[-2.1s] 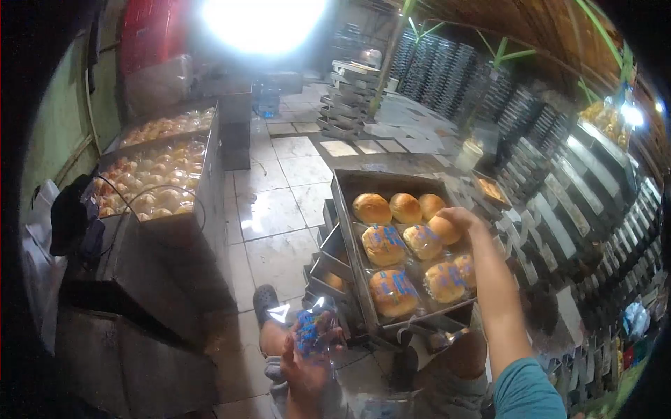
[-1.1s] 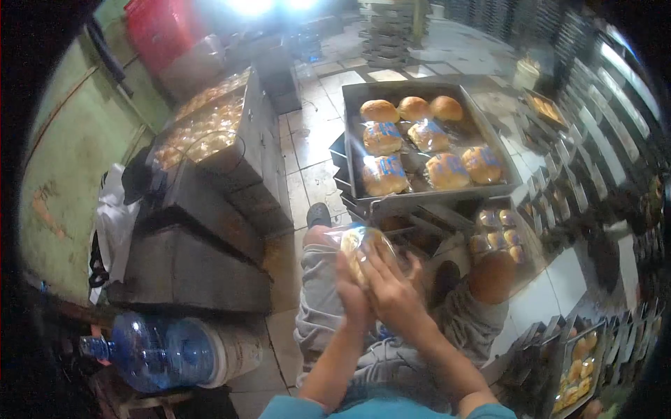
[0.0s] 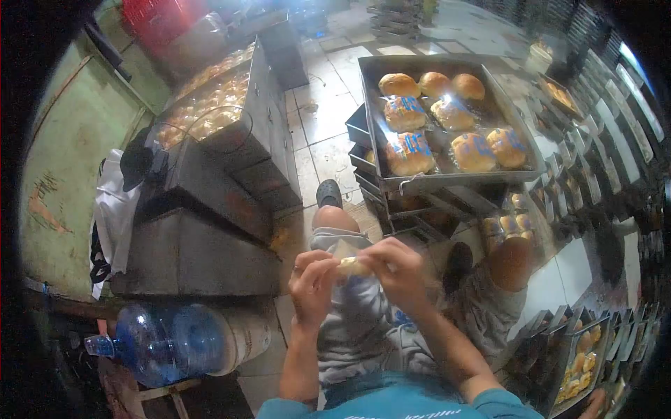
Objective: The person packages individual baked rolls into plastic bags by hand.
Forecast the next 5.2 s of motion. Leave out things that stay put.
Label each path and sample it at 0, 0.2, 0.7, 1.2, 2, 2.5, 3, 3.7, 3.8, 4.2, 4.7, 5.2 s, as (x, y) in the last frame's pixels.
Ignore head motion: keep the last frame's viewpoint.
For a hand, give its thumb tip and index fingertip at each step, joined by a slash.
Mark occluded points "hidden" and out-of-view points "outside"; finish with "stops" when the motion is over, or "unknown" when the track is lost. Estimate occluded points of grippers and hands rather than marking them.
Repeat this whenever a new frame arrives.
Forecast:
golden baked roll: (352, 266) (362, 269) (371, 270) (350, 257) (344, 277) (450, 141) (475, 104) stops
clear plastic bag with blue print: (352, 266) (362, 269) (371, 270) (350, 257) (344, 277) (454, 143) (475, 103) stops
left hand: (338, 267)/(333, 259) (316, 266)/(321, 266) (355, 273)/(346, 264) (321, 264)/(320, 270) (325, 286)/(316, 270) (401, 257)/(397, 235) (372, 266)/(378, 255) (484, 227)/(476, 230) (468, 237)/(460, 237) (334, 241)/(335, 226) (299, 206)/(296, 208) (308, 216)/(306, 221)
right hand: (365, 260)/(364, 256) (385, 264)/(387, 258) (382, 266)/(381, 262) (380, 257)/(379, 262) (374, 268)/(364, 268) (503, 152)/(497, 138) (507, 276)/(511, 267) (522, 236)/(517, 238) (529, 254)/(524, 255) (463, 253)/(461, 252) (345, 205)/(345, 205) (333, 203)/(338, 204)

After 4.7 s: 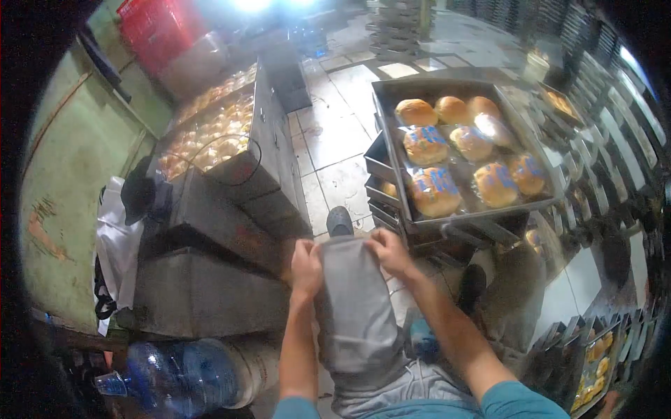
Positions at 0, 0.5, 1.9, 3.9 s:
left hand: (316, 244)/(313, 246) (320, 247)/(318, 252) (525, 272)/(520, 277) (418, 344)/(422, 326)
right hand: (365, 242)/(365, 241) (346, 233)/(351, 234) (551, 281)/(542, 285) unknown

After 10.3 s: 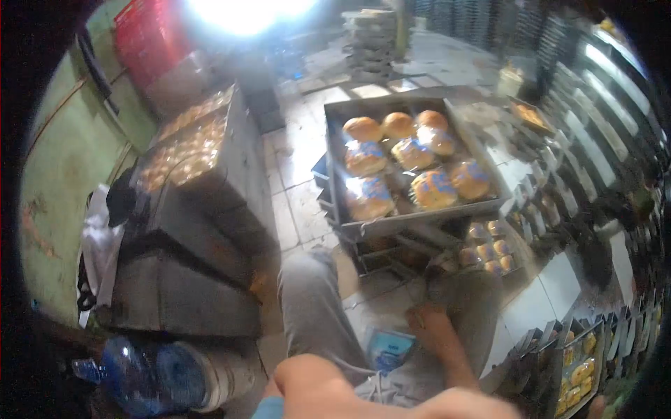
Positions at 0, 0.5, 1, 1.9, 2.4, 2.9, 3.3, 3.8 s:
clear plastic bag with blue print: hidden hidden hidden hidden hidden (396, 345) (393, 348) (316, 252)
right hand: (412, 319)/(413, 318) (412, 321)/(416, 316) (410, 321)/(412, 317) (379, 351)/(382, 339) (387, 353)/(387, 349) (421, 335)/(424, 329) (391, 364)/(388, 342) (322, 328)/(316, 307)

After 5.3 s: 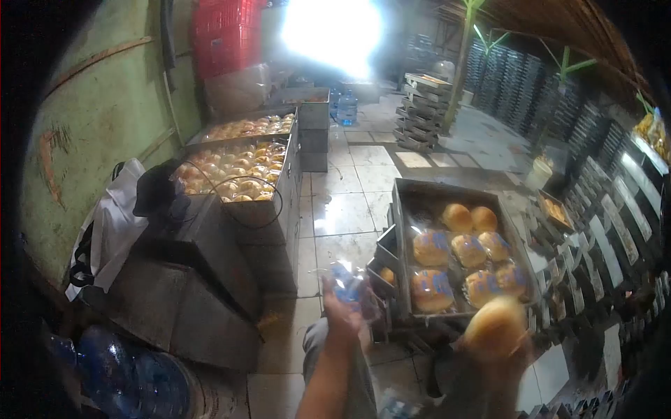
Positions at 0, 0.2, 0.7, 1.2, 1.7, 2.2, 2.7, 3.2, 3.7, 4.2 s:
golden baked roll: (495, 328) (384, 416) (389, 360) (406, 357) (364, 385) (366, 384) (333, 378) (372, 372) (436, 205) (420, 206)
clear plastic bag with blue print: (347, 285) (337, 297) (374, 344) (395, 347) (357, 380) (363, 384) (331, 375) (371, 371) (435, 203) (419, 205)
left hand: (323, 277)/(341, 268) (323, 295)/(345, 287) (364, 364)/(400, 350) (385, 364)/(412, 352) (353, 397)/(355, 391) (360, 389)/(354, 388) (327, 398)/(318, 402) (376, 387)/(366, 357) outside/(389, 406) outside/(398, 414)
right hand: (505, 312)/(501, 302) (419, 405)/(422, 383) (407, 408)/(409, 389) outside/(404, 418) (404, 394)/(403, 386) (413, 386)/(410, 385) (376, 380)/(372, 386) (419, 394)/(418, 364) (487, 225)/(494, 218) outside/(405, 411)

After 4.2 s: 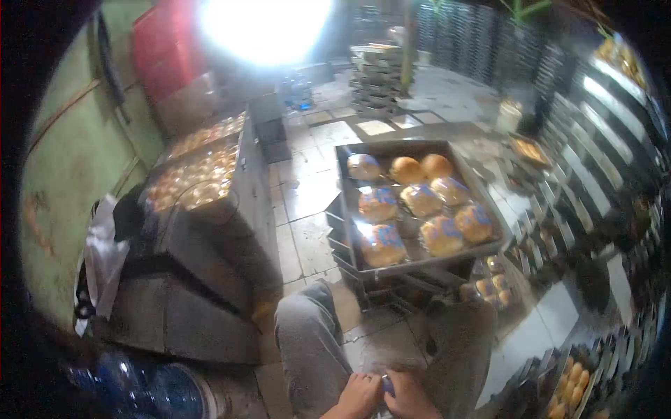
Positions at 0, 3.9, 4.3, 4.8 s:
clear plastic bag with blue print: (386, 385) hidden (396, 393) (380, 331)
left hand: (384, 391)/(383, 378) (382, 365)/(379, 363) (398, 374)/(413, 362) (371, 318)/(378, 317)
right hand: (387, 387)/(387, 374) (426, 370)/(423, 357) (403, 404)/(404, 376) (375, 382)/(379, 354)

